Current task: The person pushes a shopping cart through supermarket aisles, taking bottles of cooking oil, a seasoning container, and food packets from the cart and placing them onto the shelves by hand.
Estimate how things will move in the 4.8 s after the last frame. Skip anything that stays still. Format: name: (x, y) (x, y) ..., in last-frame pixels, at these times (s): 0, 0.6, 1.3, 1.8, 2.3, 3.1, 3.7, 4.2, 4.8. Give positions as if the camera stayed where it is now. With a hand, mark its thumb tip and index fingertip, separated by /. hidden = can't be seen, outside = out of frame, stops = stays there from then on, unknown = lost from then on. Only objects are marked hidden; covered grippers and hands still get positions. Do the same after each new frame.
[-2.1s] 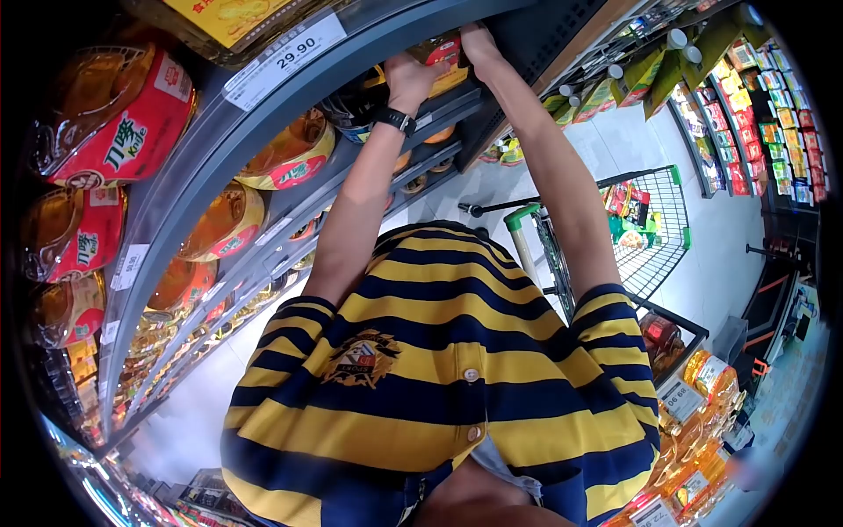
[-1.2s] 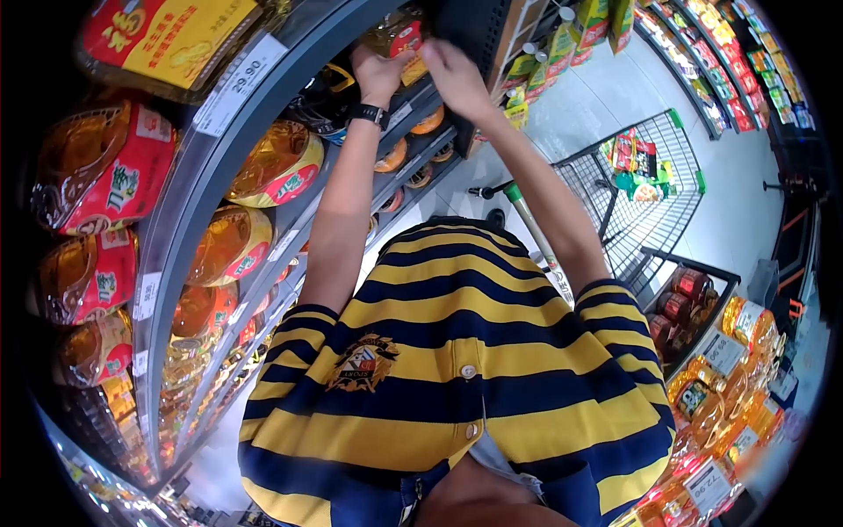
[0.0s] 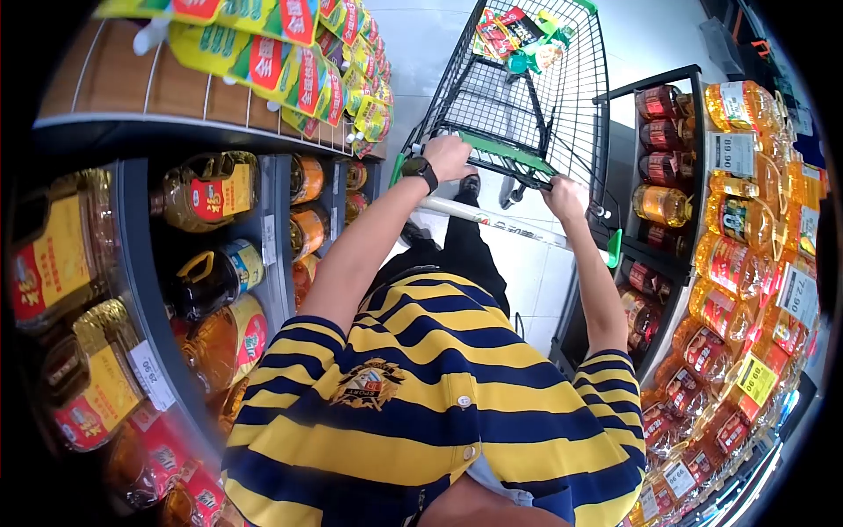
wire shopping cart with green trim: (516, 99) (530, 47) outside outside outside outside outside outside outside
yellow seasoning can with green lid: (519, 62) (528, 19) outside outside outside outside outside outside outside
left hand: (471, 171)/(460, 159) (482, 108)/(472, 107) (480, 59)/(472, 60) (462, 13)/(452, 18) outside outside outside outside outside
right hand: (542, 189)/(553, 189) (557, 132)/(565, 131) (550, 68)/(558, 65) (524, 12)/(534, 9) outside outside outside outside outside

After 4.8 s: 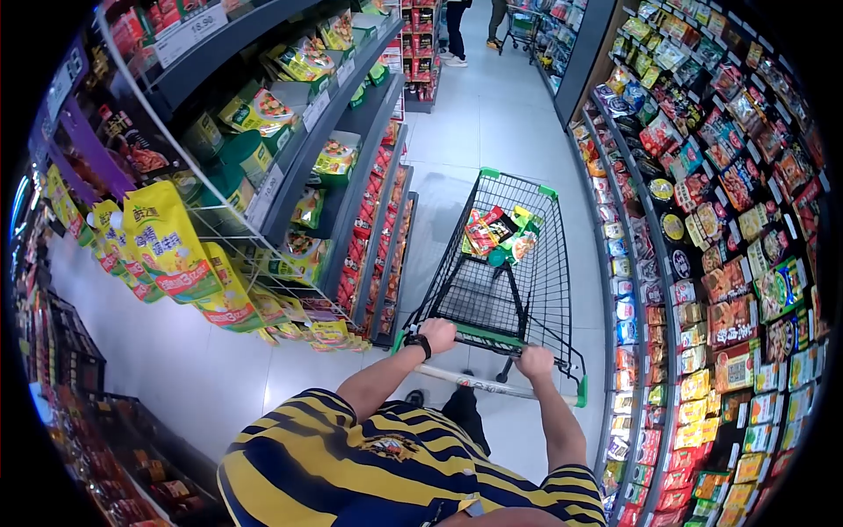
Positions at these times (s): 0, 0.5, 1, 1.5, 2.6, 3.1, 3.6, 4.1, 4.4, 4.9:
wire shopping cart with green trim: (497, 274) (524, 244) (528, 221) (507, 197) (498, 173) (508, 174) (513, 175) (509, 172) (512, 173) (512, 166)
yellow seasoning can with green lid: (498, 256) (521, 224) (536, 208) (527, 199) (527, 194) (540, 195) (532, 202) (525, 208) (513, 209) (500, 202)
left hand: (451, 341)/(447, 337) (487, 296)/(481, 277) (536, 295)/(524, 286) (515, 301)/(510, 293) (454, 242)/(452, 236) (445, 192)/(441, 182) (475, 254)/(474, 253) (480, 263)/(477, 263) (484, 263)/(482, 261) (484, 253)/(485, 248)
right hand: (512, 357)/(525, 355) (532, 310)/(544, 308) (514, 265)/(522, 266) (483, 239)/(485, 242) (502, 215)/(506, 217) (526, 211)/(533, 212) (506, 201)/(515, 208) (496, 213)/(503, 206) (534, 253)/(535, 242) (506, 257)/(512, 255)

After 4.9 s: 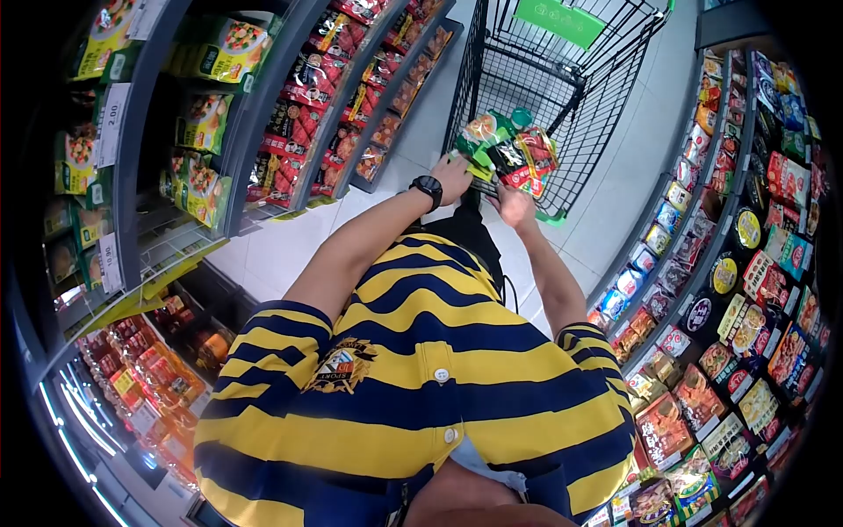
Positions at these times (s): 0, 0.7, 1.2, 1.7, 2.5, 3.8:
wire shopping cart with green trim: (551, 92) (415, 59) (248, 134) (264, 122) (163, 236) (163, 236)
yellow seasoning can with green lid: (520, 120) (486, 103) (453, 120) (453, 120) (473, 109) (387, 83)
left hand: (455, 185)/(463, 176) (412, 174)/(422, 149) (382, 198)/(393, 169) (392, 191)/(400, 171) (452, 151)/(455, 144) (423, 132)/(415, 107)
right hand: (489, 198)/(502, 196) (450, 173)/(457, 171) (429, 193)/(429, 188) (416, 197)/(427, 191) (475, 135)/(488, 117) (410, 111)/(424, 80)

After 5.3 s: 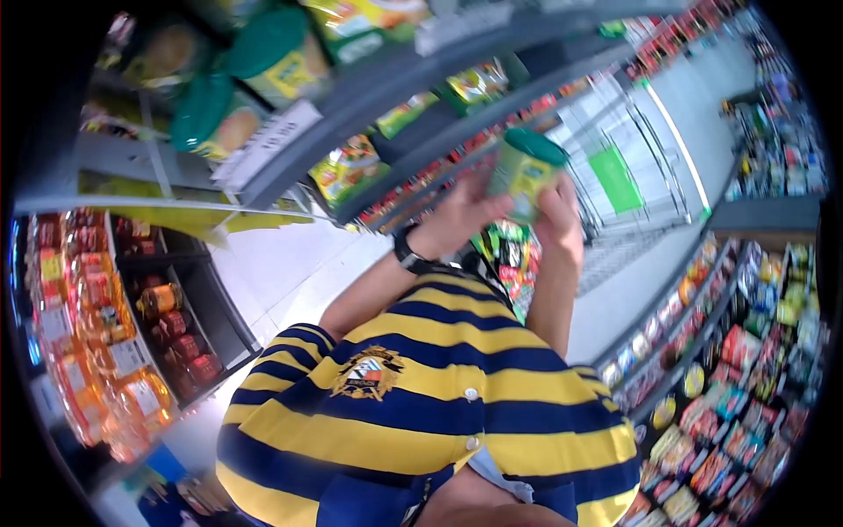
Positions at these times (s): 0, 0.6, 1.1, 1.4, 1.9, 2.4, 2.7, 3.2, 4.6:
wire shopping cart with green trim: (599, 191) (599, 191) (599, 191) (599, 191) (599, 191) (599, 191) (599, 191) (599, 191) (580, 226)
yellow seasoning can with green lid: (526, 173) (446, 106) (175, 65) (163, 97) (172, 88) (174, 93) (172, 93) stops
left hand: (511, 204)/(523, 171) (482, 181)/(423, 87) (294, 150)/(202, 149) (297, 149)/(202, 151) (300, 143)/(200, 144) (291, 142)/(191, 145) (299, 142)/(200, 148) (389, 215)/(343, 189) (473, 250)/(475, 247)
right hand: (547, 192)/(526, 152) (461, 165)/(456, 52) (163, 93)/(188, 22) (157, 117)/(176, 55) (205, 121)/(212, 47) (212, 122)/(202, 50) (210, 125)/(207, 51) (372, 127)/(368, 66) (559, 288)/(554, 292)

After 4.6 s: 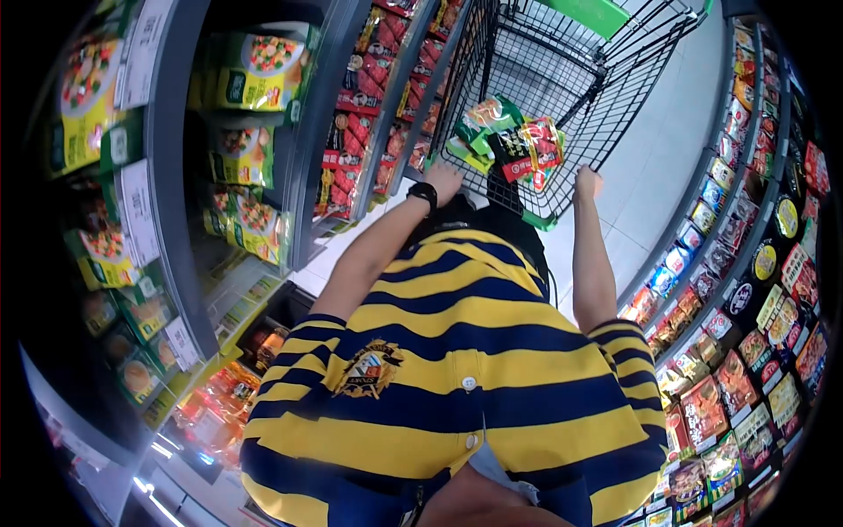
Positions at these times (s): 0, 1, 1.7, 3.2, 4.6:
wire shopping cart with green trim: (553, 92) (559, 55) (550, 32) (572, 21) (585, 6)
left hand: (452, 184)/(453, 179) (497, 160)/(485, 150) (497, 126)/(478, 118) (534, 77)/(522, 71) (546, 32)/(531, 21)
right hand: (580, 164)/(578, 171) (611, 126)/(605, 131) (606, 95)/(600, 99) (631, 53)/(626, 60) (633, 19)/(627, 24)

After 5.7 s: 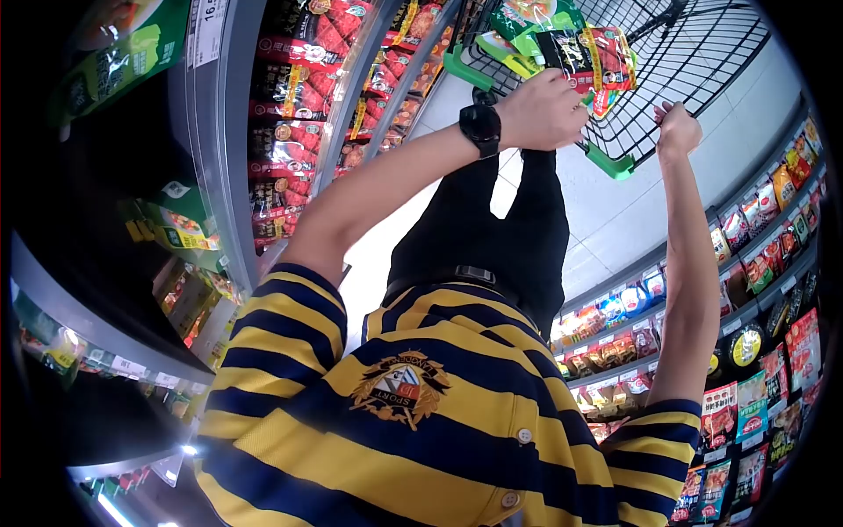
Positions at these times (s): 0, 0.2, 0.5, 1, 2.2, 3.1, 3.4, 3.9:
wire shopping cart with green trim: (606, 55) (606, 59) (604, 65) (602, 67) (595, 73) stops
left hand: (571, 130)/(575, 107) (539, 138)/(540, 109) (542, 128)/(533, 108) (534, 117)/(534, 106) (585, 162)/(595, 135) (549, 120)/(545, 110) (551, 119)/(551, 110) (555, 123)/(556, 112)
right hand: (675, 105)/(665, 106) (674, 105)/(662, 104) (674, 105)/(661, 105) (673, 104)/(663, 106) (672, 102)/(661, 104) (636, 113)/(675, 104) (521, 131)/(532, 93) (509, 125)/(513, 95)

